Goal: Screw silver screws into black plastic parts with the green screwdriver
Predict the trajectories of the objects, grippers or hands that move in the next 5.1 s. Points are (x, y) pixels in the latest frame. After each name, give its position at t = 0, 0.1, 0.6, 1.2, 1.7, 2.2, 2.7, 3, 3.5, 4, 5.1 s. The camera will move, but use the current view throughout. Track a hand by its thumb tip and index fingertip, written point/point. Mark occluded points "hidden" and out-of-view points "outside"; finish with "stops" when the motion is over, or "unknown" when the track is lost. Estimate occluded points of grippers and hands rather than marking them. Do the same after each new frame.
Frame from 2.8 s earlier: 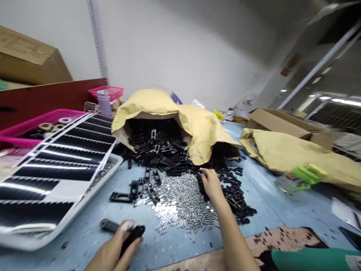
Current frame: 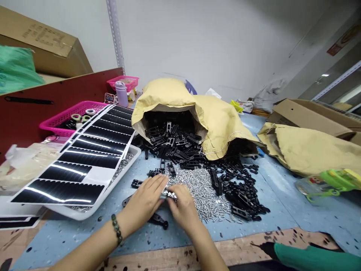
black plastic arm part: (166, 194) (165, 192) (158, 188) (160, 199) (158, 196) (162, 211) (160, 209) (159, 214) (145, 219) stops
black plastic arm part: hidden hidden hidden hidden (170, 170) (170, 170) (170, 170) (170, 170) (160, 176) (163, 183) (163, 205)
left hand: (160, 198)/(169, 183) (162, 195)/(170, 187) (166, 190)/(165, 188) (167, 203)/(165, 202) (160, 196)/(163, 196) (162, 206)/(166, 208) (164, 204)/(168, 205) (159, 208)/(162, 209) (164, 171)/(167, 179) (169, 184)/(170, 182) (165, 204)/(170, 203)
right hand: (174, 193)/(170, 185) (190, 183)/(186, 176) (203, 171)/(200, 165) (171, 198)/(173, 191) (172, 207)/(171, 202) (171, 213)/(166, 211) (170, 213)/(168, 213) (172, 184)/(174, 177) (197, 170)/(196, 169) (174, 183)/(169, 184) (174, 210)/(168, 210)

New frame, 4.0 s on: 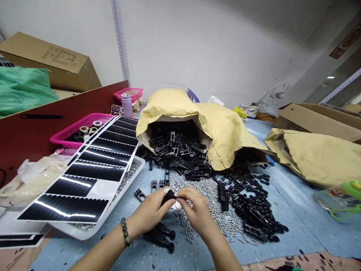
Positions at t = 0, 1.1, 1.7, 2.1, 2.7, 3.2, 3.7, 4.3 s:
black plastic arm part: (168, 197) (168, 222) (158, 233) stops
black plastic arm part: hidden (167, 177) (167, 177) (162, 193) (167, 195) (154, 200) (150, 199) (151, 205)
left hand: (175, 200)/(175, 197) (171, 221)/(176, 219) (158, 204)/(164, 203) (171, 181)/(170, 187) (173, 196)/(174, 193) (158, 198)/(155, 204) (152, 199)/(155, 199) (154, 204)/(160, 202)
right hand: (180, 199)/(175, 199) (180, 228)/(174, 228) (168, 179)/(169, 173) (202, 179)/(198, 175) (179, 192)/(179, 187) (168, 202)/(165, 201) (163, 209)/(161, 206) (171, 207)/(165, 204)

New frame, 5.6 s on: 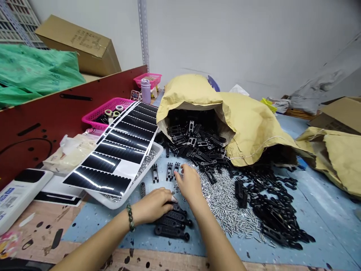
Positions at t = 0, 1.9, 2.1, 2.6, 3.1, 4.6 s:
black plastic arm part: (177, 209) (184, 219) stops
black plastic arm part: (177, 169) hidden (184, 190) (187, 195) (176, 182) hidden
left hand: (173, 203)/(178, 204) (216, 228)/(220, 218) (191, 195)/(191, 197) (191, 197)/(191, 194) (182, 184)/(178, 188) (230, 203)/(228, 198)
right hand: (180, 173)/(180, 170) (222, 169)/(220, 167) (215, 183)/(216, 179) (197, 190)/(199, 191) (195, 193)/(191, 192) (232, 204)/(227, 201)

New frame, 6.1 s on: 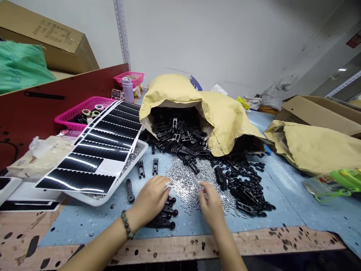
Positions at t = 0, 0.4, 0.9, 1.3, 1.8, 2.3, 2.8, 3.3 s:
green electric screwdriver: (326, 270) (326, 270) (326, 270) (326, 270) (326, 270) (326, 270) (326, 270) (303, 248)
left hand: (171, 187)/(176, 186) (208, 183)/(207, 179) (176, 178)/(177, 178) (161, 206)/(163, 206) (164, 208)/(167, 204) (155, 208)/(161, 189) (158, 224)/(162, 195) (162, 227)/(161, 188)
right hand: (200, 191)/(196, 183) (213, 187)/(210, 187) (174, 206)/(169, 208) (171, 209)/(168, 210) (191, 213)/(190, 211) (171, 220)/(165, 222) (167, 225)/(161, 226) (273, 225)/(290, 217)

